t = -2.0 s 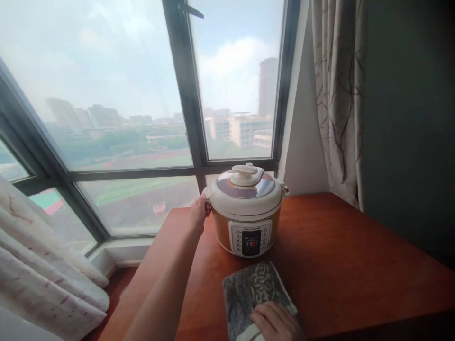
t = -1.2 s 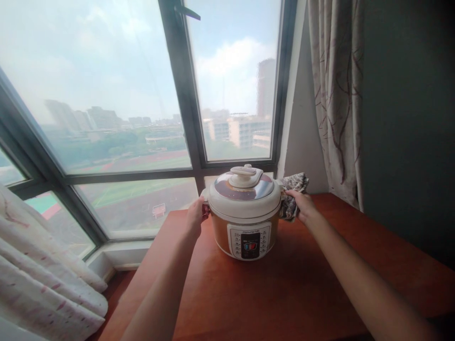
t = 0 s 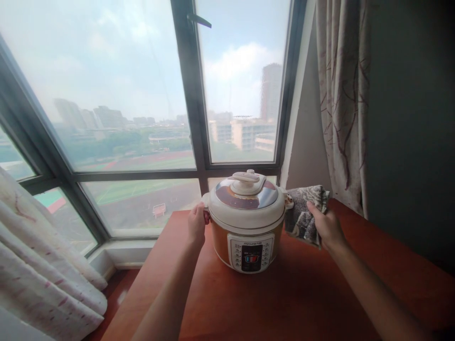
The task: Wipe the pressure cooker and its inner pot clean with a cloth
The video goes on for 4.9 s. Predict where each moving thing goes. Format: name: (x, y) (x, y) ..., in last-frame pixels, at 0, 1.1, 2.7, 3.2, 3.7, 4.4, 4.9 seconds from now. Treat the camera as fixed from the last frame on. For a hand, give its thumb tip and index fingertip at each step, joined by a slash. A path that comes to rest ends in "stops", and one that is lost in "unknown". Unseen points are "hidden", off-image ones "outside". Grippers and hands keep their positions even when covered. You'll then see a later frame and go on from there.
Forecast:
grey patterned cloth: hidden (273, 191) (231, 199) (273, 183) (243, 154) (245, 176) (248, 178)
white and gold pressure cooker: (247, 224) (244, 224) hidden hidden (245, 224) (246, 226) (247, 233)

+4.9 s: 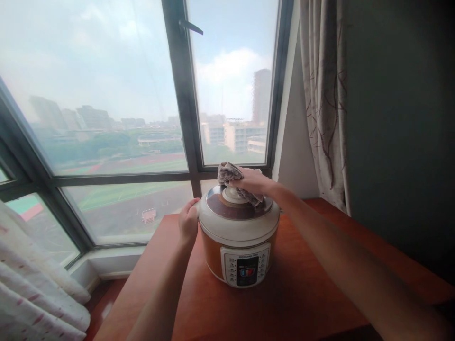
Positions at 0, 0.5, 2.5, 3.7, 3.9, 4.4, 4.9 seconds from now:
grey patterned cloth: (239, 181) (256, 189) (238, 197) (263, 184) (265, 187) (262, 180) (213, 177)
right hand: (229, 184)/(229, 176) (258, 196)/(250, 183) (235, 229)/(230, 201) (263, 172)/(257, 183) (263, 180)/(258, 188) (255, 177)/(255, 179) (216, 180)/(220, 183)

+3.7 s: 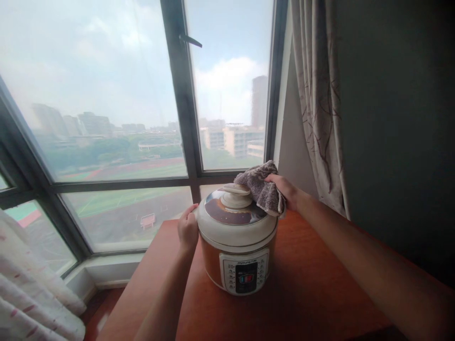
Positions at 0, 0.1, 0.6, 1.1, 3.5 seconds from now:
grey patterned cloth: (262, 188) (263, 191) (261, 184) (213, 181) (213, 205)
right hand: (261, 176)/(256, 187) (261, 184)/(257, 192) (254, 181)/(254, 183) (215, 184)/(219, 187) (275, 198)/(265, 194)

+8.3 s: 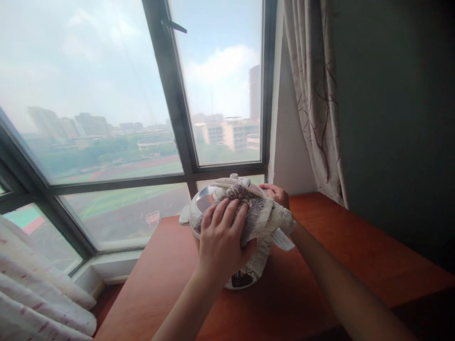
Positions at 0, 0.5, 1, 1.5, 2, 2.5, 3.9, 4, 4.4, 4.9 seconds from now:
grey patterned cloth: (250, 215) (233, 227) (243, 217) (236, 222) (236, 220) (263, 196) (262, 199) (263, 204) (245, 219) (233, 212)
left hand: (252, 236)/(249, 205) (232, 243)/(228, 214) (265, 243)/(260, 211) (205, 223)/(214, 204) (188, 212)/(195, 204) (186, 215)/(194, 204) (186, 215)/(192, 204) (186, 215)/(192, 205) (187, 215)/(193, 205) (189, 213)/(194, 207)
right hand: (267, 190)/(259, 189) (267, 191)/(259, 188) (264, 200)/(253, 188) (227, 253)/(229, 213) (245, 238)/(235, 215) (260, 191)/(255, 183) (261, 192)/(257, 189) (260, 199)/(255, 193) (244, 226)/(233, 213) (191, 235)/(193, 214)

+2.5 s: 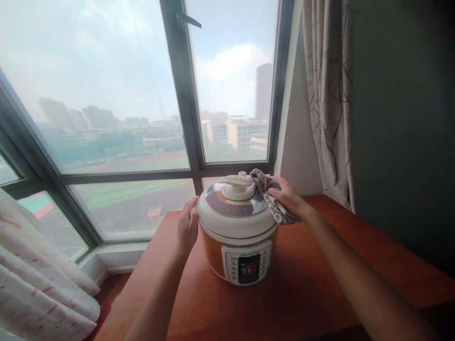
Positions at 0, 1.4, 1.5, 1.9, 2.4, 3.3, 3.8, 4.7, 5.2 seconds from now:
grey patterned cloth: (271, 194) (270, 197) (272, 202) (256, 216) (242, 208) (273, 191) (275, 192) (257, 177) (281, 193)
right hand: (269, 189)/(264, 181) (270, 190)/(266, 187) (269, 197)/(264, 190) (254, 223)/(243, 209) (201, 228)/(203, 208) (266, 183)/(262, 182) (268, 184)/(265, 183) (245, 172)/(248, 178) (281, 190)/(274, 186)

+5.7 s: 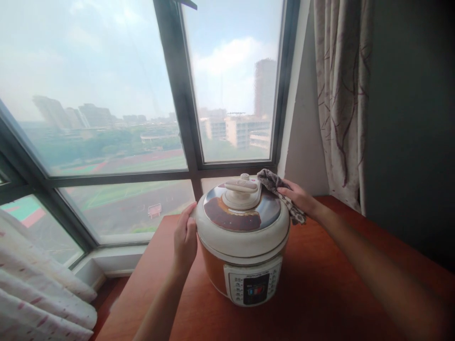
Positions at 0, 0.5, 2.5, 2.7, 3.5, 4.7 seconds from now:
grey patterned cloth: (282, 193) (297, 209) hidden (280, 279) (232, 287) (222, 289)
left hand: (193, 218)/(199, 206) (192, 218)/(197, 206) (193, 217)/(197, 206) (193, 218)/(198, 206) (195, 218)/(199, 207) (226, 284)/(196, 267)
right hand: (277, 191)/(272, 187) (300, 211)/(298, 209) unknown

